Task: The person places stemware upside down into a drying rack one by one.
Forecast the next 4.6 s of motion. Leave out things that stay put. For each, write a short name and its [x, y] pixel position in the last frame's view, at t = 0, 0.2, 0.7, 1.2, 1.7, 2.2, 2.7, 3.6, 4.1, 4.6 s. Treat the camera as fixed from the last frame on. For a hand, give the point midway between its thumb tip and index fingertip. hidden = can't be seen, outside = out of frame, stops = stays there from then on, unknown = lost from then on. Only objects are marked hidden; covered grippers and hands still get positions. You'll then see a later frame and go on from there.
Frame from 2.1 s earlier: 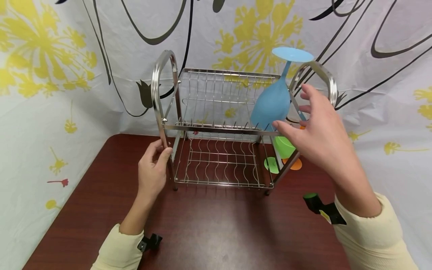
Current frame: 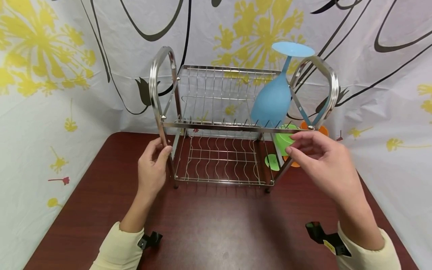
right hand: [293, 145] [293, 149] [294, 154] [297, 163] [301, 162] [301, 152] [304, 147] [299, 146] [296, 144] [293, 143]

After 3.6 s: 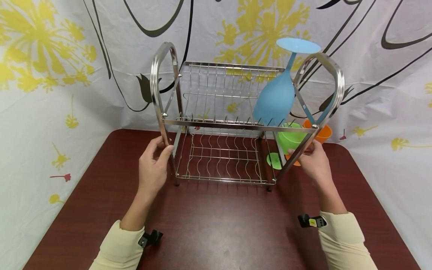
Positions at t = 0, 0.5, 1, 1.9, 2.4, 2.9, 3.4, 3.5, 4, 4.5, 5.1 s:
green plastic goblet: [288, 142] [288, 142] [289, 141] [289, 142] [293, 145] [298, 149] [304, 152] [306, 153] [311, 157] [314, 159] [313, 163]
right hand: [302, 145] [299, 143] [296, 142] [300, 141] [306, 140] [311, 144] [318, 149] [320, 151] [323, 155] [328, 158] [328, 163]

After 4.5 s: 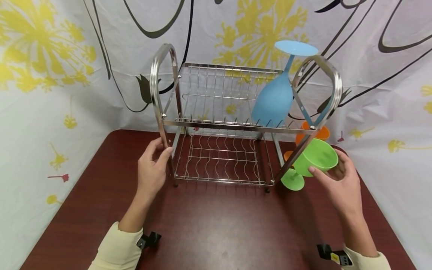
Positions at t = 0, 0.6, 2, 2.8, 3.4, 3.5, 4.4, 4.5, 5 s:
green plastic goblet: [312, 160] [311, 164] [300, 177] [287, 175] [279, 170] [279, 169] [271, 167] stops
left hand: [175, 144] [175, 145] [175, 145] [174, 146] [174, 147] [173, 148] [167, 148] [165, 148] [176, 152]
right hand: [326, 160] [326, 165] [317, 175] [303, 172] [295, 167] [295, 166] [287, 163] stops

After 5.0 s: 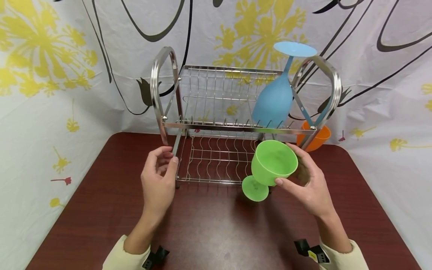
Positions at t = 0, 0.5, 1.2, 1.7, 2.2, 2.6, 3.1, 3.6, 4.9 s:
green plastic goblet: [271, 166] [263, 163] [249, 161] [245, 162] [243, 163] [237, 168] [233, 167] [231, 170] [230, 172]
left hand: [178, 153] [191, 154] [203, 155] [207, 155] [210, 151] [213, 155] [218, 158] [220, 159] [226, 164]
right hand: [286, 162] [278, 161] [263, 161] [258, 162] [254, 168] [248, 172] [245, 176] [243, 181] [239, 189]

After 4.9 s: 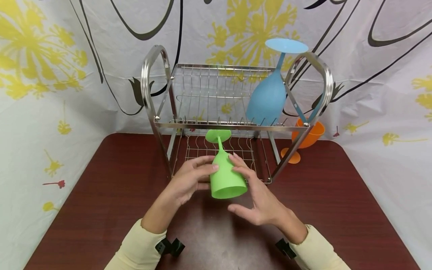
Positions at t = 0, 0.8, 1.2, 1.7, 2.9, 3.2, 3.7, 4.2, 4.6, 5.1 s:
green plastic goblet: [225, 171] [224, 171] [224, 170] [226, 172] [230, 170] [233, 169] [239, 165] [243, 157] [240, 156] [246, 142]
left hand: [221, 163] [224, 165] [226, 169] [228, 173] [219, 169] [208, 163] [190, 153] [176, 148] [171, 146] [164, 146]
right hand: [234, 187] [228, 177] [228, 174] [230, 173] [233, 172] [235, 170] [240, 164] [244, 155] [240, 152] [249, 141]

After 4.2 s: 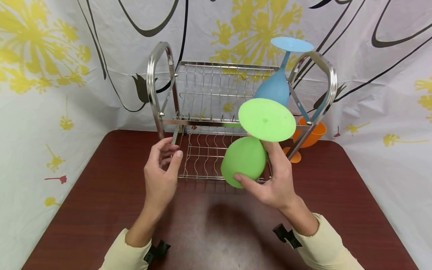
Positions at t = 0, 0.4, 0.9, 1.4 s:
green plastic goblet: [247, 154] [245, 153] [251, 140] [257, 125]
left hand: [180, 145] [175, 143] [167, 143] [166, 141]
right hand: [248, 152] [245, 149] [254, 139] [262, 123]

